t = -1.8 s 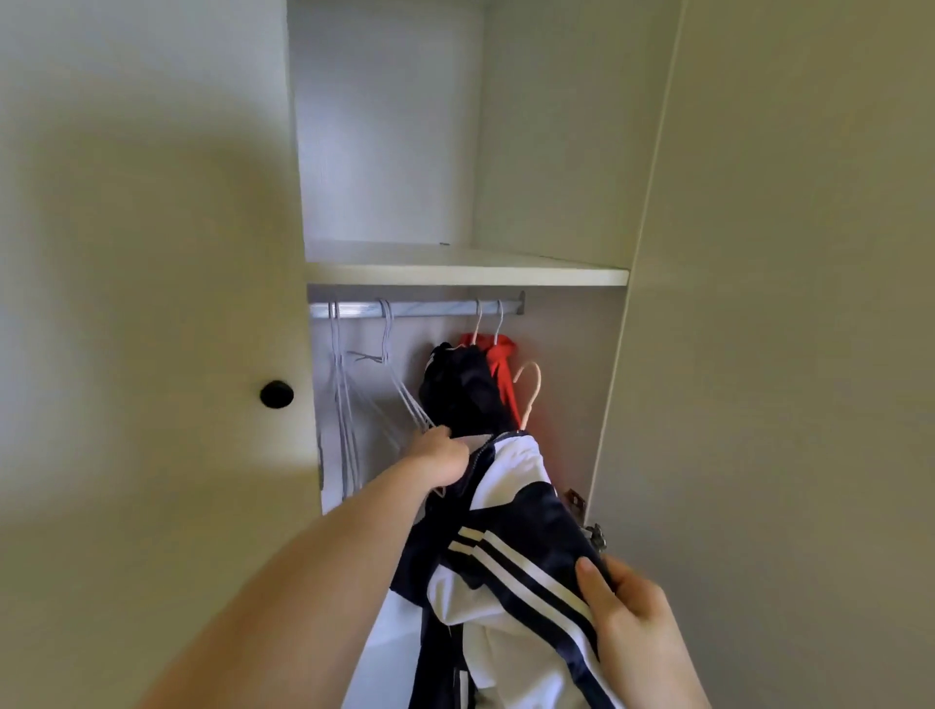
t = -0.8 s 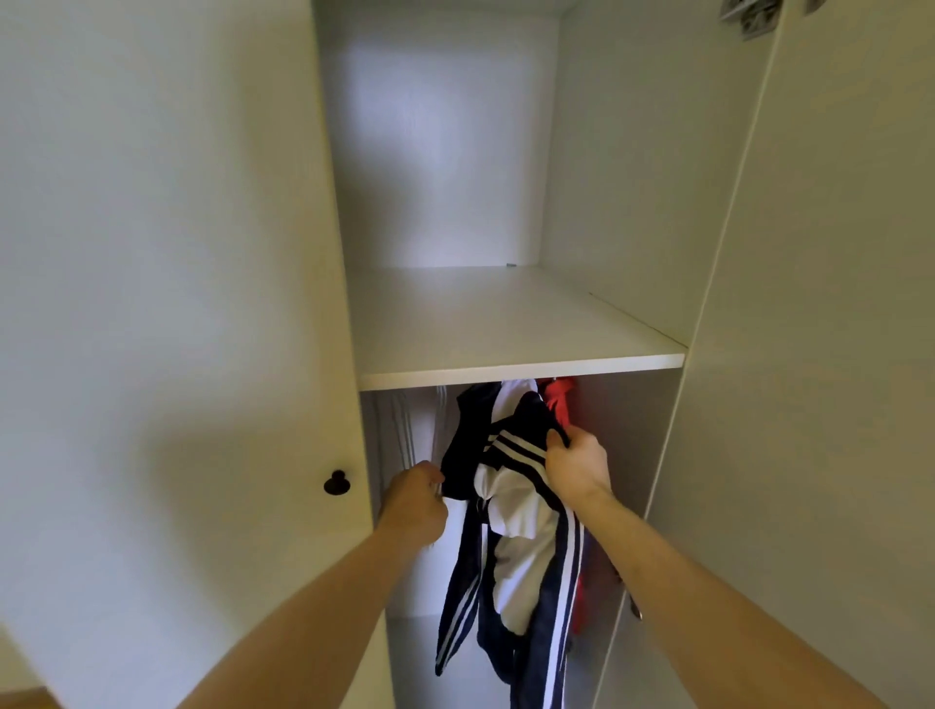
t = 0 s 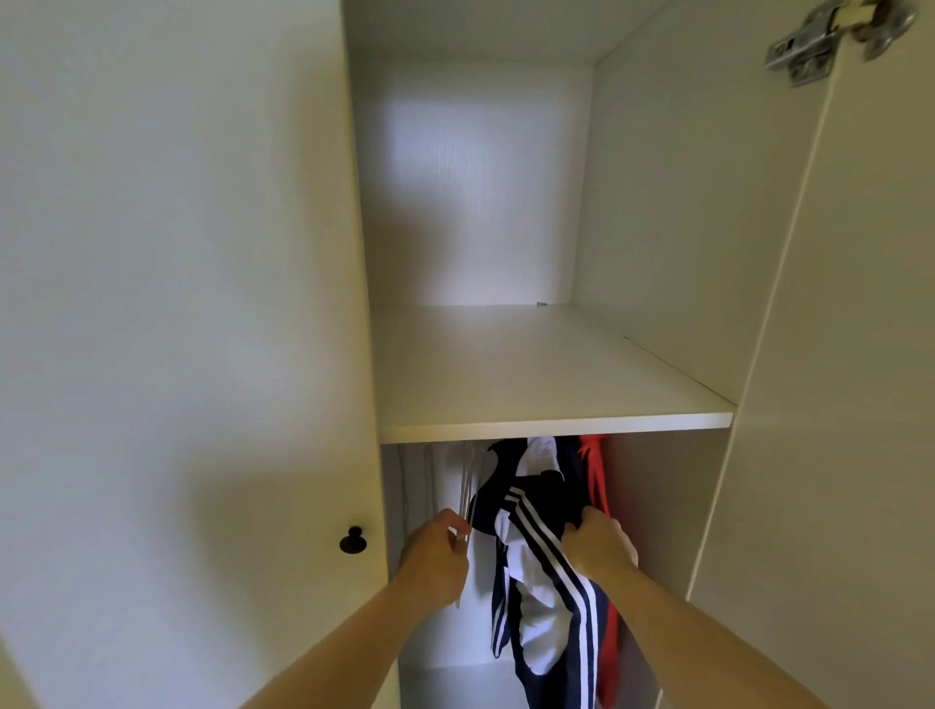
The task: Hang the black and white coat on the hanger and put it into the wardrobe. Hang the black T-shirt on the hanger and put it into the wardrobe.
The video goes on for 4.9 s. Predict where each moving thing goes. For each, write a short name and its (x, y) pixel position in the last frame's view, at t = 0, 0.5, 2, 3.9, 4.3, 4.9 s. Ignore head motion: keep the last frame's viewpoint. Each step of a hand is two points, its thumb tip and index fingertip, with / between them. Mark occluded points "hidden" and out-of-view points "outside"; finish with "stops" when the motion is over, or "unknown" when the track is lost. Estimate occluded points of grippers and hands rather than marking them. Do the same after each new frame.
black and white striped coat: (544, 570) (535, 589) stops
white wire hanger: hidden (467, 520) (529, 531) outside outside outside
left hand: (458, 537)/(470, 534) (455, 556)/(462, 540) (458, 536)/(459, 545) outside outside outside
right hand: (572, 527)/(577, 522) (465, 523)/(466, 521) (536, 613)/(529, 631) outside outside outside

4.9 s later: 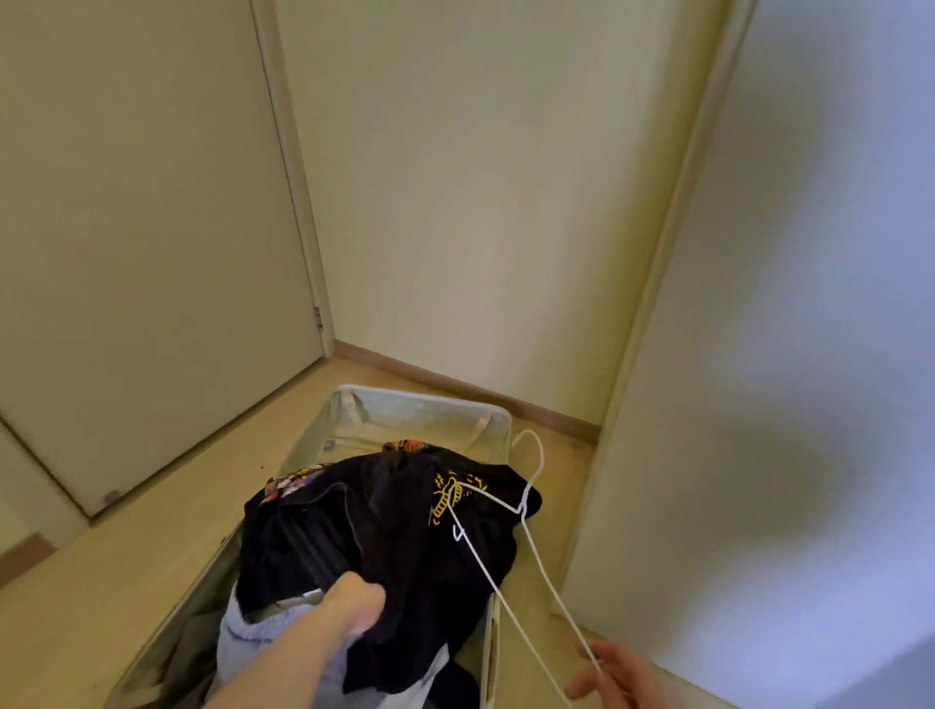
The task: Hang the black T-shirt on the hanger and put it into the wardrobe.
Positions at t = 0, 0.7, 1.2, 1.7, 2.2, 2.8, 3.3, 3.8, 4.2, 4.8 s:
white wire hanger: (511, 548) outside outside outside outside outside outside outside outside outside
black T-shirt with yellow print: (416, 548) outside outside outside outside outside outside outside outside outside
left hand: (364, 598)/(359, 595) outside outside outside (486, 701)/outside (444, 705)/(452, 705) (438, 690)/(442, 682) outside/(452, 681) outside outside
right hand: (564, 673)/(566, 655) outside outside outside outside unknown

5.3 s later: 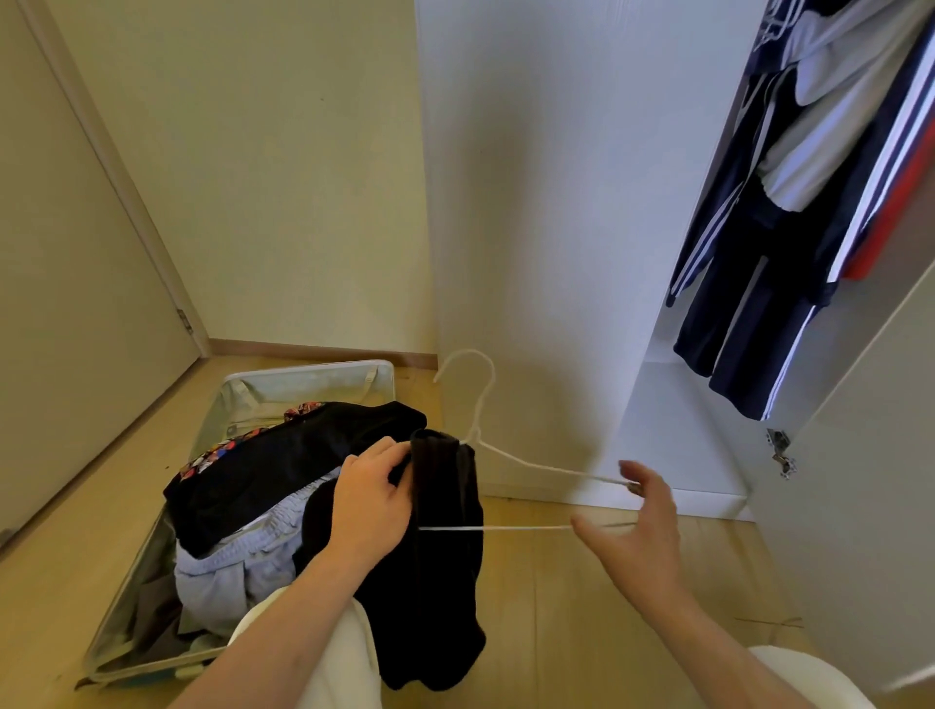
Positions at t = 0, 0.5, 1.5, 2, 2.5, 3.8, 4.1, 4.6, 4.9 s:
white wire hanger: (475, 482) (472, 450) (453, 474) (444, 495) (460, 512) (473, 472) (507, 445) (513, 421) (521, 439)
black T-shirt with yellow print: (424, 577) (439, 573) (488, 560) (472, 570) (474, 556) (470, 564) (482, 510) (495, 479) (501, 516)
left hand: (420, 454)/(427, 466) (421, 455)/(434, 458) (384, 488)/(407, 479) (373, 501)/(365, 512) (410, 510)/(408, 515) (460, 483)/(477, 464) (393, 488)/(392, 464) (429, 496)/(428, 489) (409, 446)/(418, 450)
right hand: (576, 519)/(616, 466) (482, 565)/(499, 520) (645, 510)/(638, 501) (639, 498)/(641, 497) (579, 475)/(569, 480) (513, 518)/(499, 530) (555, 484)/(534, 500) (544, 472)/(523, 480) (556, 477)/(543, 506)

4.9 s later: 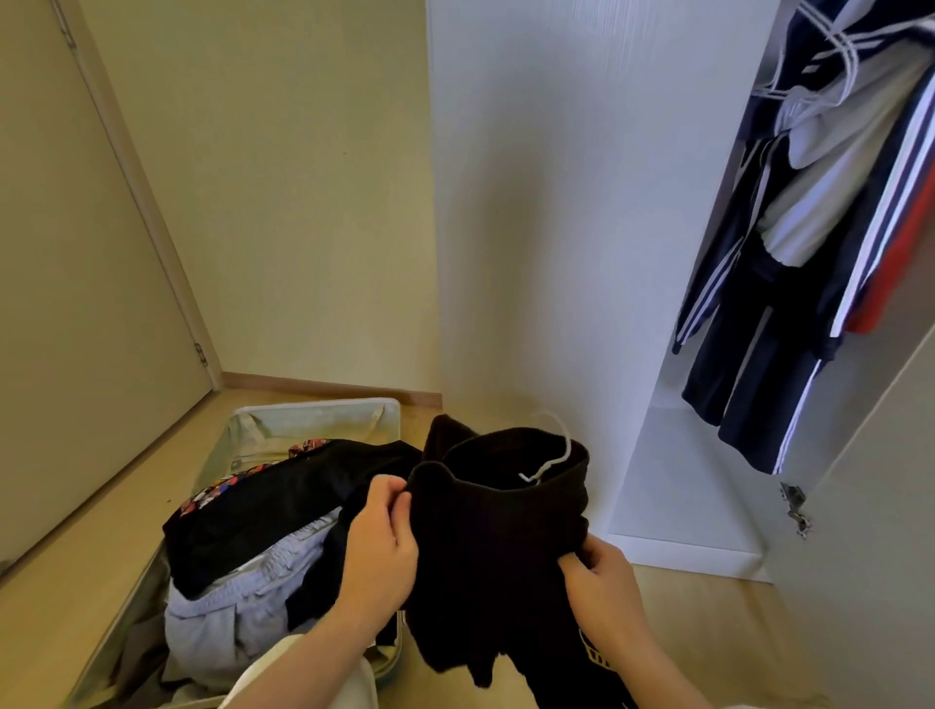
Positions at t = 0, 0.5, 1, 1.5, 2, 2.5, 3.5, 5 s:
bunch of white wire hangers: (821, 56) (821, 56) (821, 56) (821, 56) (821, 56) (821, 56) (807, 13) outside
white wire hanger: (519, 490) (491, 533) (515, 485) (695, 225) outside outside outside hidden
black T-shirt with yellow print: (497, 570) (469, 613) (507, 571) (640, 417) (877, 255) (925, 141) outside (865, 67)
left hand: (407, 493)/(415, 497) (421, 519)/(407, 467) (511, 548)/(489, 479) (656, 314)/(630, 299) (924, 178)/(868, 115) (929, 6)/(927, 4) (869, 21)/(874, 30) outside
right hand: (554, 530)/(540, 561) (522, 568)/(518, 601) (557, 556)/(551, 576) (752, 402)/(695, 380) outside outside outside outside

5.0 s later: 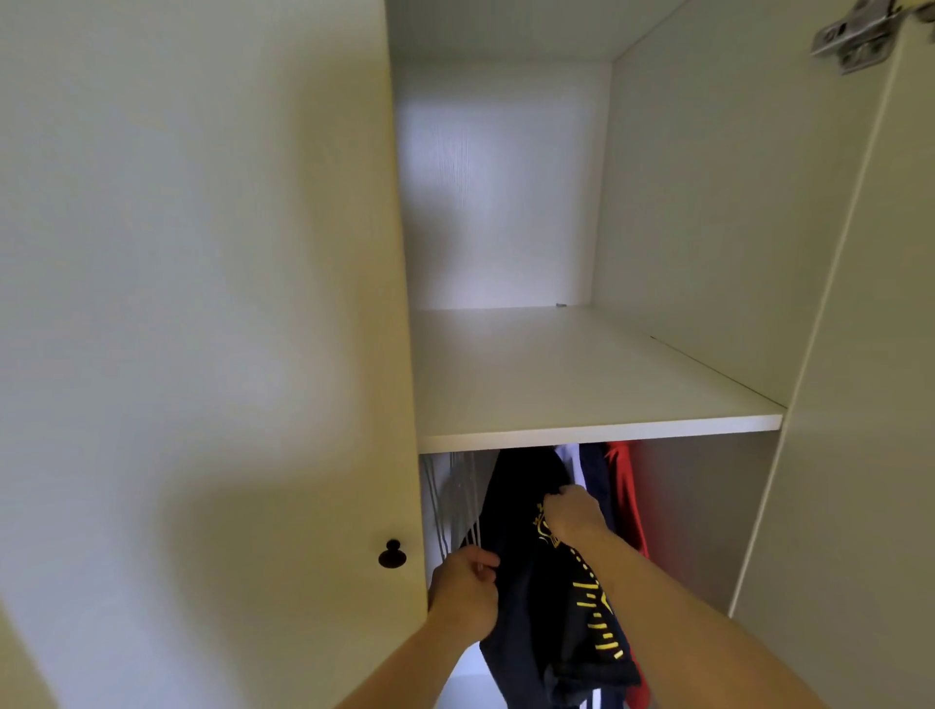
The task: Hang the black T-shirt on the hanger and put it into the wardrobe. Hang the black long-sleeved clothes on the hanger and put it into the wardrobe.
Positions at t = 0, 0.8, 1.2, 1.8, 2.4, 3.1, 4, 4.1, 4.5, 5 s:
bunch of white wire hangers: (470, 519) (477, 526) (467, 521) (461, 521) (491, 571) stops
white wire hanger: hidden (484, 539) (506, 533) (524, 565) outside outside outside outside outside outside
left hand: (473, 587)/(496, 566) (479, 584)/(488, 570) (477, 574)/(477, 560) (471, 568)/(468, 550) outside outside outside outside outside outside
right hand: (553, 502)/(549, 510) (488, 518)/(489, 543) (511, 514)/(499, 526) (555, 610)/(547, 624) outside outside outside outside outside outside

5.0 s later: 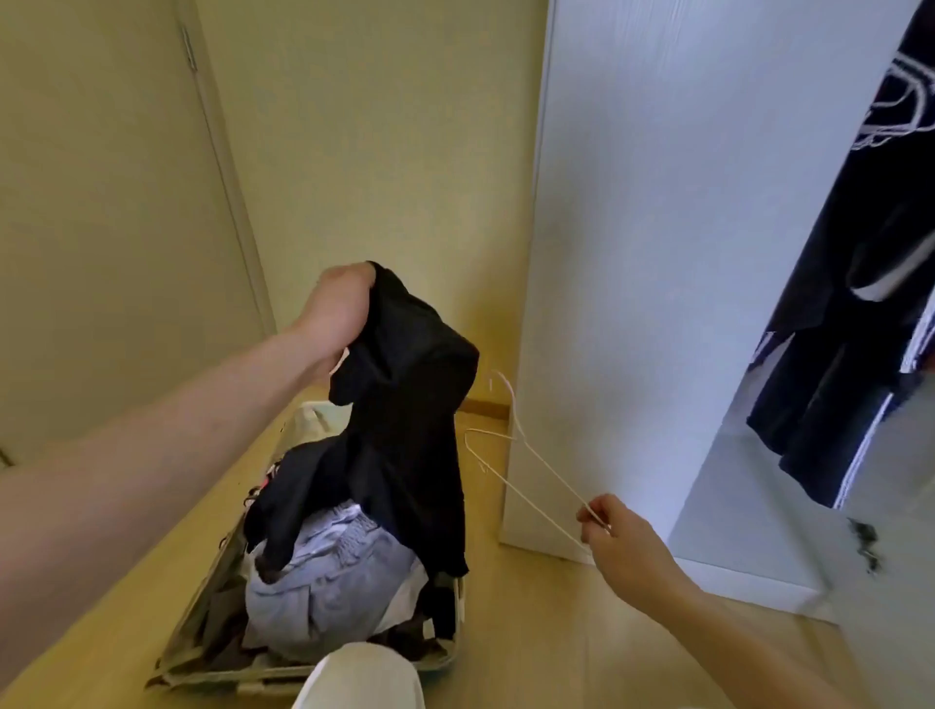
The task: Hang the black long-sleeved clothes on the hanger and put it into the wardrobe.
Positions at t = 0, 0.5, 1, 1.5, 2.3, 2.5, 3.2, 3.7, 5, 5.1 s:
white wire hanger: (523, 471) (545, 449) (574, 420) (604, 419) (685, 506) (650, 498) (565, 570) (519, 587) (514, 573) (503, 547)
black long-sleeved top: (402, 424) (504, 414) (530, 605) (534, 562) (509, 598) (496, 608) (494, 651) (488, 649) (480, 635) (479, 628)
left hand: (370, 282)/(390, 295) (417, 69)/(436, 76) (454, 472)/(438, 455) (609, 662)/(540, 578) (421, 511)/(426, 528) (441, 515)/(445, 543) (430, 563)/(436, 582) (448, 550)/(462, 564) (478, 532)/(491, 535) (468, 520)/(481, 521)
right hand: (589, 517)/(578, 523) (526, 603)/(536, 579) (618, 495)/(616, 500) (604, 468)/(587, 453) (663, 514)/(676, 546) (703, 527)/(711, 586) (678, 536)/(688, 576) (608, 558)/(622, 595) (615, 598)/(623, 595) (597, 650)/(601, 644)

